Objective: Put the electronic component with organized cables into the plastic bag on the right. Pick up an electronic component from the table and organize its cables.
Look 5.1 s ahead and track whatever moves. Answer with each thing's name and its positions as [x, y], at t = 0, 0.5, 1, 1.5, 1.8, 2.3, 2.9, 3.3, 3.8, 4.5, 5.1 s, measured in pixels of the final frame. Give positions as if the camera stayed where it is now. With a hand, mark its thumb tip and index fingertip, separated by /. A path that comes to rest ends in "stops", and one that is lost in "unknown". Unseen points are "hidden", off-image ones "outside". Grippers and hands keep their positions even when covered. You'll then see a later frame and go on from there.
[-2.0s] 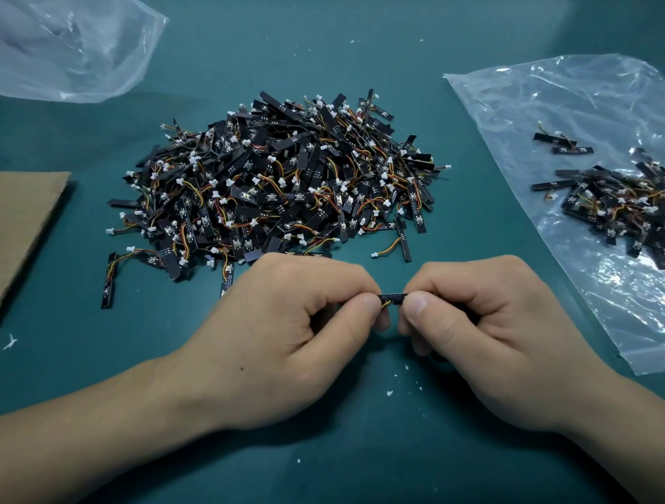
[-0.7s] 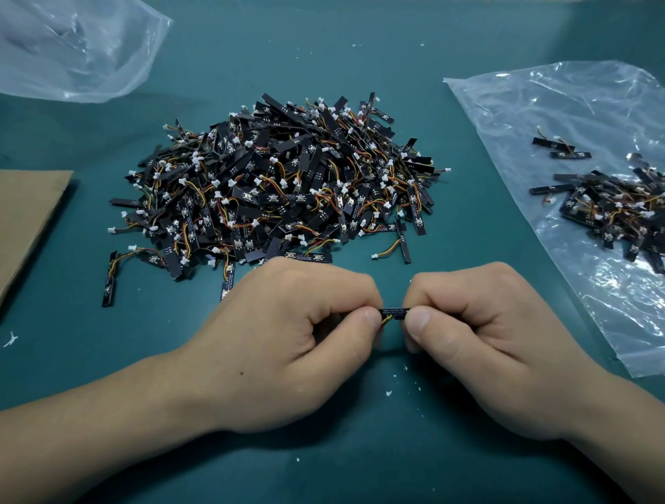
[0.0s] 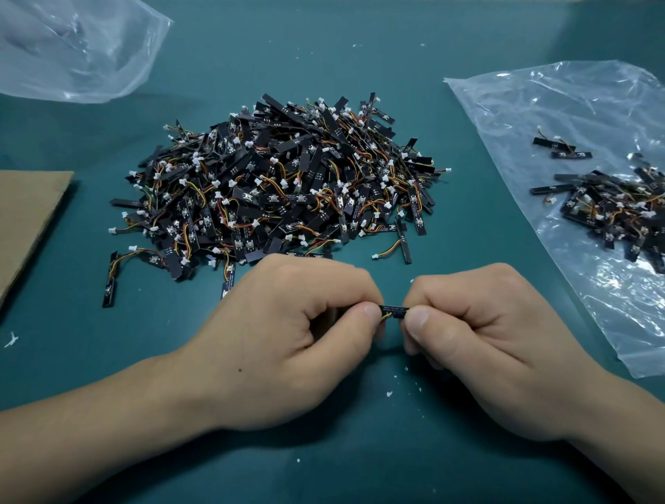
black circuit strip with wires and white plug: [393, 311] [396, 310] [501, 167] [573, 150] stops
black circuit strip with wires and white plug: [403, 242] [403, 242] [403, 242] [410, 234] [405, 276] [384, 290] [394, 310] [399, 311] [390, 309] [382, 320] [378, 320]
left hand: [376, 309]/[367, 340] [380, 308]/[382, 335] [354, 261]/[390, 233] [353, 273]/[376, 269] [383, 276]/[392, 248] [357, 285]/[360, 302] [378, 301]/[373, 315] [387, 304]/[379, 313] [385, 311]/[377, 314] [366, 323]/[358, 328] [356, 322]/[351, 326]
right hand: [413, 305]/[419, 347] [417, 307]/[423, 347] [478, 218]/[437, 227] [415, 268]/[402, 250] [415, 277]/[423, 255] [401, 295]/[395, 326] [406, 299]/[426, 351] [412, 300]/[432, 349] [404, 307]/[408, 352] [400, 323]/[409, 356] [399, 324]/[402, 350]

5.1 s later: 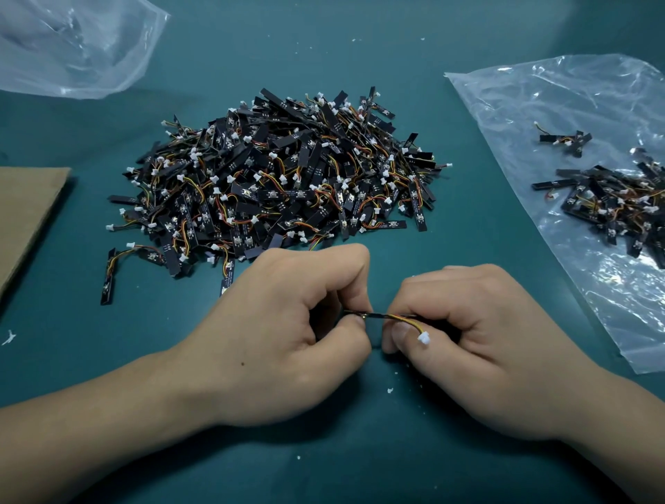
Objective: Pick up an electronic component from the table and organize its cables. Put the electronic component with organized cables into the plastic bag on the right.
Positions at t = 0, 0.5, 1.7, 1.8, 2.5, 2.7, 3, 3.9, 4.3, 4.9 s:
black circuit strip with wires and white plug: [378, 316] [378, 314] [376, 322] [377, 322] [377, 321] [378, 318] [382, 311] [528, 132] stops
left hand: [356, 319]/[350, 322] [362, 319]/[366, 315] [359, 323]/[346, 327] [359, 324]/[349, 329] [356, 322]/[348, 327] [360, 315]/[349, 324] [373, 311]/[359, 323] [362, 295]/[372, 299] [357, 319]/[352, 266] [356, 311]/[331, 226]
right hand: [399, 321]/[402, 347] [400, 321]/[417, 345] [396, 325]/[425, 350] [395, 325]/[424, 351] [395, 321]/[410, 353] [393, 317]/[406, 352] [398, 302]/[394, 337] [468, 217]/[414, 232] [394, 284]/[379, 275] [390, 289]/[377, 281]

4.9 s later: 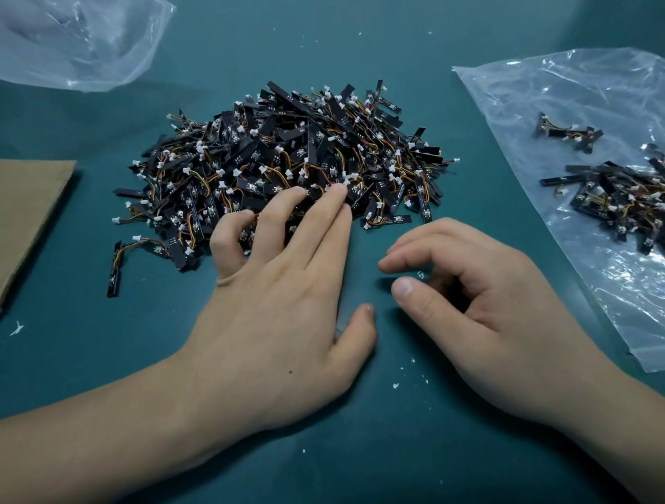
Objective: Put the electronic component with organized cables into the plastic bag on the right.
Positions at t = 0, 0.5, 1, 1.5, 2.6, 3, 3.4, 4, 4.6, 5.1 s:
black circuit strip with wires and white plug: hidden hidden hidden hidden [410, 284] [394, 270] [392, 268] [393, 280] [399, 273] [400, 278]
left hand: [363, 306]/[338, 221] [366, 307]/[334, 205] [366, 305]/[343, 234] [350, 289]/[347, 288] [398, 290]/[395, 290] [389, 273]/[388, 255] [383, 272]/[375, 275] [387, 275]/[376, 282] [387, 273]/[376, 274] [390, 280]/[379, 281]
right hand: [398, 284]/[384, 276] [398, 285]/[385, 279] [396, 288]/[383, 282] [397, 288]/[384, 282] [393, 293]/[380, 291] [401, 276]/[405, 312] [404, 271]/[397, 300] [406, 276]/[398, 312] [413, 277]/[418, 280] [411, 283]/[419, 285]

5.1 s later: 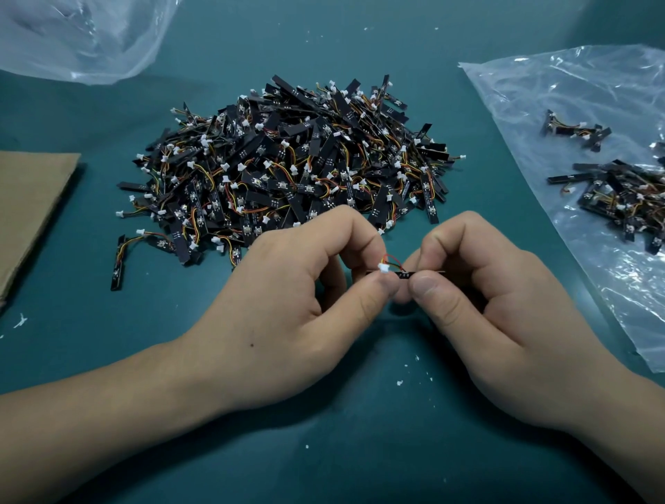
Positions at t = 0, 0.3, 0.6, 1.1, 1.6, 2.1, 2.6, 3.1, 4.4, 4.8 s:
black circuit strip with wires and white plug: [404, 274] [398, 261] [402, 276] [389, 291] [391, 299] [396, 303] [395, 306] [394, 312] [392, 307] [398, 311]
left hand: [394, 276]/[383, 277] [387, 257]/[375, 257] [396, 275]/[402, 256] [379, 293]/[383, 312] [376, 299]/[375, 321] [380, 308]/[371, 328] [378, 311]/[374, 333] [374, 315]/[368, 334] [374, 315]/[372, 335] [375, 321]/[365, 338]
right hand: [415, 279]/[423, 282] [425, 268]/[404, 283] [424, 275]/[427, 320] [406, 293]/[405, 319] [402, 306]/[408, 327] [409, 308]/[424, 333] [407, 312]/[429, 338] [409, 314]/[432, 342] [404, 311]/[434, 338] [410, 312]/[454, 337]

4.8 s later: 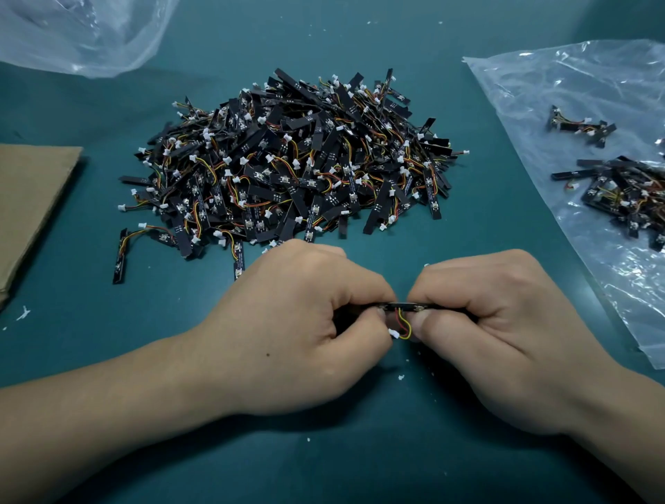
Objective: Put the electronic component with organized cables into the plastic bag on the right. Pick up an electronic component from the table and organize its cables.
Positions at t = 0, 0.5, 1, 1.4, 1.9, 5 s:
black circuit strip with wires and white plug: [401, 307] [396, 306] [396, 308] [396, 312] [394, 302] [597, 133]
left hand: [378, 317]/[368, 334] [376, 316]/[363, 333] [372, 316]/[364, 335] [373, 317]/[362, 337] [375, 306]/[367, 329] [345, 294]/[374, 293]
right hand: [413, 308]/[457, 333] [408, 307]/[442, 334] [407, 309]/[445, 337] [408, 312]/[448, 340] [416, 306]/[451, 336] [415, 272]/[408, 273]

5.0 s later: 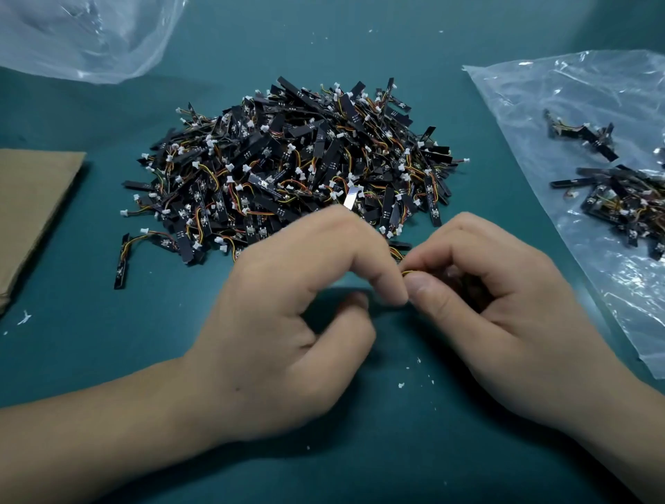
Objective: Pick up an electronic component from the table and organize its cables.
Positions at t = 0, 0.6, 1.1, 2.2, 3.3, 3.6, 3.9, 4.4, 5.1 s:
black circuit strip with wires and white plug: [408, 273] [401, 274] [402, 252] [410, 283] [409, 279] [416, 276] [418, 288] [413, 298] [405, 306]
left hand: [346, 301]/[375, 301] [403, 281]/[405, 283] [388, 269]/[389, 268] [398, 275]/[402, 312] [395, 280]/[402, 308] [390, 274]/[406, 301] [396, 286]/[408, 316] [394, 302]/[398, 324] [394, 311]/[388, 336]
right hand: [416, 280]/[409, 281] [410, 276]/[425, 269] [414, 271]/[422, 268] [429, 281]/[421, 313] [430, 276]/[420, 310] [435, 286]/[420, 304] [428, 301]/[426, 318] [423, 306]/[429, 328] [413, 308]/[416, 330]

